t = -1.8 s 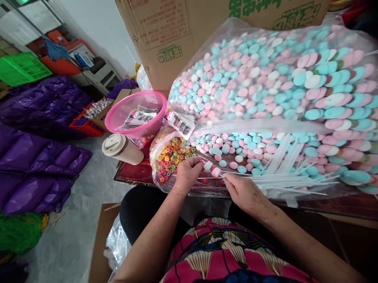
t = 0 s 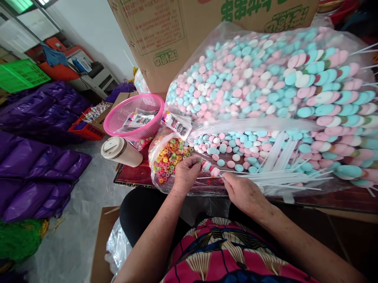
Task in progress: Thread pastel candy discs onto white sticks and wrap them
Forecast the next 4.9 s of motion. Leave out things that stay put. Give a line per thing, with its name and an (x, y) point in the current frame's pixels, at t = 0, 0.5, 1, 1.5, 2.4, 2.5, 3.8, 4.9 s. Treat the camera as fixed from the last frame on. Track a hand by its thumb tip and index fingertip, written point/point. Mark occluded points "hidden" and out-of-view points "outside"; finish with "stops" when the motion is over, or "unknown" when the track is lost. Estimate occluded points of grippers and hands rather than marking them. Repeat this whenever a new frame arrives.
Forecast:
white stick with pastel candies: (211, 169) (207, 171) (216, 161) (216, 156) (214, 155) (214, 156) (221, 175) (223, 175)
left hand: (202, 164)/(204, 161) (201, 153)/(206, 158) (204, 152)/(208, 149) (205, 162)/(203, 162) (208, 164)/(213, 161) (212, 167)/(215, 161) (206, 170)/(206, 161) (207, 169)/(209, 162)
right hand: (223, 180)/(225, 185) (217, 181)/(213, 185) (224, 168)/(219, 171) (222, 162)/(223, 163) (212, 164)/(212, 164) (211, 165)/(212, 165) (237, 185)/(236, 191) (239, 183)/(239, 190)

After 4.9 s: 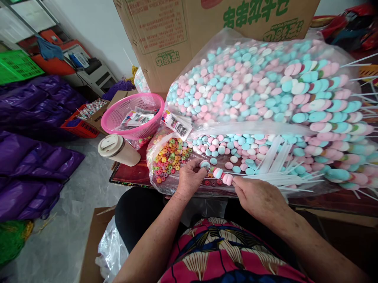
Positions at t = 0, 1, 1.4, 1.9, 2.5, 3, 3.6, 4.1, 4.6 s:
white stick with pastel candies: (222, 176) (206, 173) (202, 173) (247, 116) hidden hidden hidden hidden hidden
white stick with pastel candies: hidden hidden hidden hidden hidden hidden hidden (213, 162) (212, 170)
blue candy disc: (205, 164) (198, 162) (196, 165) hidden hidden hidden hidden hidden hidden
left hand: (206, 169)/(208, 162) (197, 154)/(202, 160) (200, 155)/(198, 161) (187, 147)/(187, 146) (186, 166)/(187, 166) (216, 161)/(218, 159) (192, 164)/(190, 161) (190, 169)/(189, 165) (194, 161)/(195, 157)
right hand: (237, 184)/(237, 190) (220, 183)/(217, 188) (216, 182)/(210, 181) (275, 133)/(263, 137) (236, 153)/(239, 158) (248, 172)/(245, 176) (239, 161)/(234, 163) (228, 168)/(228, 174) (216, 174)/(208, 171)

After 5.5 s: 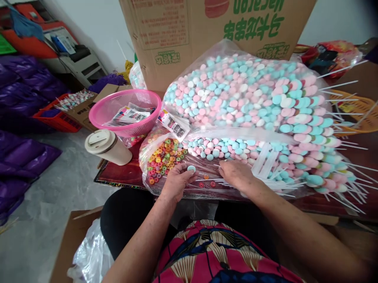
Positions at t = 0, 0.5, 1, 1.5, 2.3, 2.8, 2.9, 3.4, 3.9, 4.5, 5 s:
white stick with pastel candies: (213, 166) (211, 164) (212, 167) (201, 171) (203, 180) (209, 181) (206, 180) (209, 175) (208, 176) (209, 177) (216, 165)
blue candy disc: (191, 169) (201, 165) hidden hidden (202, 180) (209, 181) (205, 180) (209, 175) (208, 176) (210, 178) hidden
pink candy disc: hidden hidden (198, 168) (192, 165) (205, 177) (212, 183) (208, 182) (213, 177) (211, 178) (213, 181) hidden
orange candy ring: hidden hidden hidden hidden (184, 174) (187, 172) (188, 172) (206, 174) (204, 173) (205, 175) hidden
left hand: (197, 170)/(192, 167) (204, 172)/(205, 161) (203, 173)/(204, 167) (195, 169)/(194, 163) (201, 181)/(207, 181) (187, 176)/(190, 176) (188, 176)/(190, 174) (189, 170)/(193, 163) (193, 168)/(193, 166) (199, 175)/(201, 172) (193, 157)/(196, 156)
right hand: (224, 166)/(223, 169) (198, 166)/(204, 167) (200, 168)/(201, 169) (213, 178)/(203, 171) (217, 187)/(209, 187) (215, 184)/(217, 193) (213, 185)/(214, 193) (215, 180)/(213, 186) (216, 182)/(214, 188) (219, 187)/(215, 190) (223, 168)/(222, 171)

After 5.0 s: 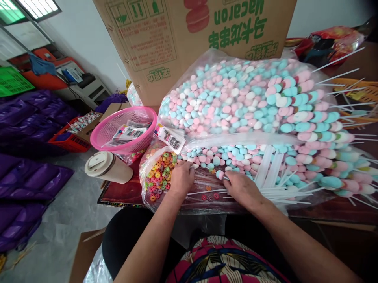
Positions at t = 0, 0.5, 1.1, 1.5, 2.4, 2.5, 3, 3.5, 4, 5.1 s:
white stick with pastel candies: (218, 174) (213, 174) (214, 169) (213, 169) (210, 187) (209, 187) (203, 179) (200, 185) (213, 180) (213, 184)
blue candy disc: hidden hidden (208, 179) (207, 181) (201, 177) (203, 178) (198, 173) (198, 181) (210, 177) (209, 180)
left hand: (193, 168)/(196, 167) (209, 180)/(207, 177) (211, 186)/(207, 174) (212, 185)/(208, 177) (198, 184)/(199, 174) (198, 184)/(199, 175) (194, 169)/(199, 169) (197, 177)/(206, 184) (195, 170)/(195, 168) (185, 169)/(188, 164)
right hand: (225, 178)/(225, 180) (210, 183)/(210, 180) (211, 179)/(214, 184) (211, 176)/(214, 182) (220, 199)/(219, 201) (219, 199)/(215, 200) (213, 192)/(209, 193) (210, 199)/(204, 200) (219, 187)/(226, 202) (220, 192)/(223, 203)

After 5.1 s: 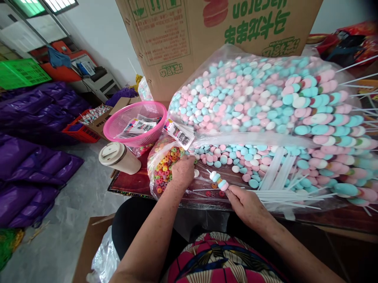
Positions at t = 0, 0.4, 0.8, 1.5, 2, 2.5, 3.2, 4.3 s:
white stick with pastel candies: (220, 182) (215, 183) (212, 186) (212, 184) (211, 185) (210, 187) (211, 185) (191, 169)
left hand: (191, 166)/(195, 161) (197, 171)/(200, 170) (200, 184)/(206, 179) (194, 166)/(198, 165) (202, 175)/(198, 173) (202, 179)/(201, 176) (205, 169)/(210, 175) (187, 175)/(187, 175)
right hand: (226, 190)/(229, 201) (222, 192)/(222, 202) (221, 197)/(220, 204) (221, 194)/(222, 203) (220, 195)/(225, 207) (220, 196)/(221, 207) (219, 197)/(213, 200) (195, 175)/(196, 178)

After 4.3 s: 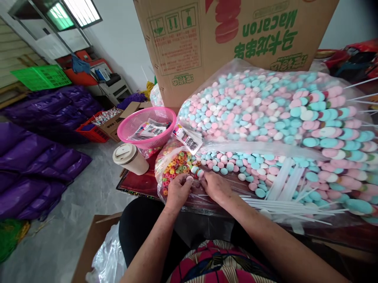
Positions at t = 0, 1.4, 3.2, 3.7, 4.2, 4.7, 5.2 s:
white stick with pastel candies: (198, 172) (220, 190) (214, 187) (323, 72) hidden hidden hidden
pink candy disc: (190, 179) (204, 176) hidden hidden hidden hidden hidden
left hand: (194, 178)/(194, 178) (209, 181)/(203, 172) (208, 170)/(208, 177) unknown
right hand: (202, 179)/(202, 182) (235, 205)/(234, 212) unknown

